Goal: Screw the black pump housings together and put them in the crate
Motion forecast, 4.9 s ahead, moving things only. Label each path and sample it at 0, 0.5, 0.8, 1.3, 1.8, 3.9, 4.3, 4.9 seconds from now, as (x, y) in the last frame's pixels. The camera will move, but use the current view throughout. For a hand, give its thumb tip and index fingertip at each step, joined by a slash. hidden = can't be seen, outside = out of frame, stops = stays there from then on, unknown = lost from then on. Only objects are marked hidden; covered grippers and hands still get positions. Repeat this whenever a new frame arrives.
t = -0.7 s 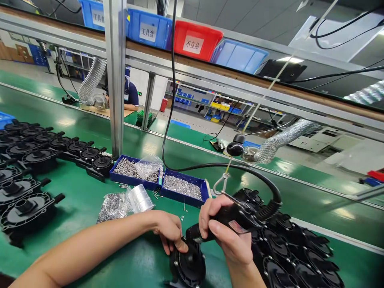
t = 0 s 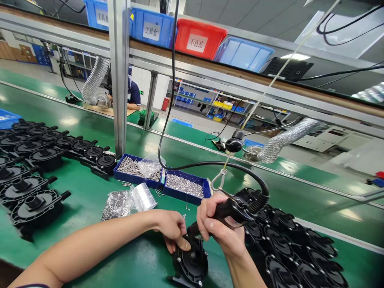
black electric screwdriver: (223, 213) (232, 225) (231, 222) (230, 218) (230, 217) (226, 217) (229, 221) (247, 217)
black pump housing: (191, 261) (190, 256) (190, 256) (190, 256) (190, 256) (201, 258) (201, 254) (201, 254)
left hand: (192, 261)/(182, 241) (179, 218)/(183, 213) (182, 221)/(182, 221) (166, 232)/(172, 233) (174, 239)/(171, 232) (188, 263)/(182, 238) unknown
right hand: (208, 217)/(212, 214) (221, 233)/(221, 224) (220, 230)/(219, 221) (212, 222)/(213, 216) (212, 224)/(213, 217) (212, 227)/(213, 220) (219, 231)/(216, 220) (229, 204)/(232, 203)

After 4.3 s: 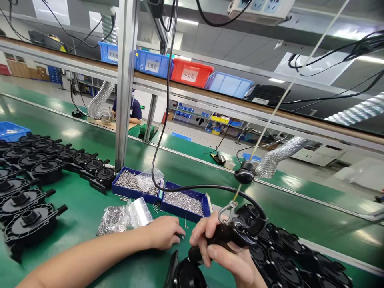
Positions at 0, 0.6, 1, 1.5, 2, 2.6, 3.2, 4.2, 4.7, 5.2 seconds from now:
black electric screwdriver: (222, 238) (240, 233) (239, 240) (236, 240) (235, 240) (233, 238) (231, 238) (226, 241) (231, 246) (220, 224)
black pump housing: (187, 276) (187, 276) (187, 276) (200, 264) (201, 264) (201, 268) (203, 276) (199, 275) (190, 269) (190, 269)
right hand: (212, 249)/(210, 237) (222, 220)/(226, 219) (223, 228)/(226, 227) (221, 232)/(220, 231) (220, 233)/(220, 232) (218, 234)/(218, 232) (218, 236)/(219, 231) (213, 264)/(216, 255) (212, 267)/(219, 265) (206, 214)/(208, 215)

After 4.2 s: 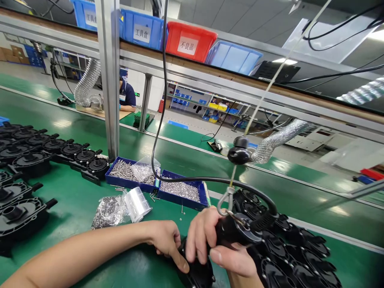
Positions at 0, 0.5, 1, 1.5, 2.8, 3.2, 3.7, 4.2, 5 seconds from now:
black electric screwdriver: (225, 232) (230, 237) (218, 212) (219, 211) (224, 223) (220, 221) (215, 220) (218, 219) (289, 239)
black pump housing: (196, 268) (187, 263) (187, 263) (187, 263) (192, 265) (191, 264) (189, 260) (191, 272) outside
left hand: (187, 282)/(175, 256) (176, 226)/(180, 221) (167, 220)/(172, 221) (170, 246)/(173, 246) (185, 269)/(179, 255) (186, 270)/(178, 255) (182, 272)/(178, 244) (195, 284)/(201, 234) outside/(208, 249)
right hand: (211, 255)/(214, 246) (210, 259)/(217, 255) (203, 203)/(205, 203) (204, 197)/(207, 198) (215, 215)/(213, 213) (208, 214)/(209, 214) (200, 225)/(201, 223) (201, 227)/(202, 222) (290, 223)/(284, 217)

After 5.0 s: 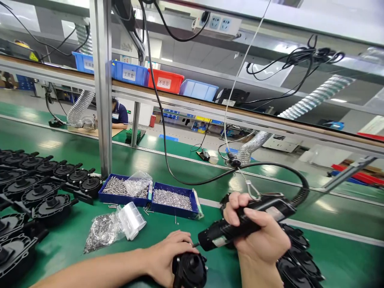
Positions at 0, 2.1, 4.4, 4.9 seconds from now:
left hand: outside/(200, 254) (90, 199)/(108, 175) unknown

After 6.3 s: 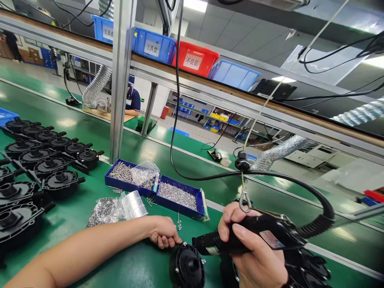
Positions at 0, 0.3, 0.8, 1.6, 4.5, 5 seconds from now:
black electric screwdriver: (249, 236) (240, 231) (233, 231) (219, 225) hidden hidden
left hand: (190, 248)/(175, 240) (190, 243)/(175, 243) (178, 267)/(178, 248) (185, 273)/(178, 251) unknown
right hand: (238, 225)/(242, 219) (227, 219)/(227, 217) (223, 222)/(223, 220) (208, 221)/(206, 219) unknown

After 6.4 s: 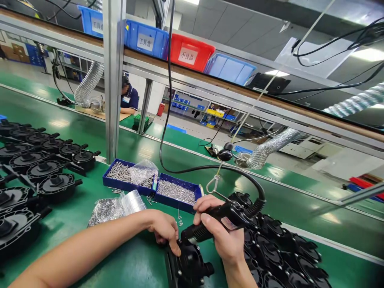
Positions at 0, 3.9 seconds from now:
black electric screwdriver: (216, 222) (232, 232)
black pump housing: (188, 265) (182, 261)
left hand: (178, 268)/(174, 240) (174, 275)/(166, 245)
right hand: (204, 215)/(203, 215) (226, 229)/(219, 225)

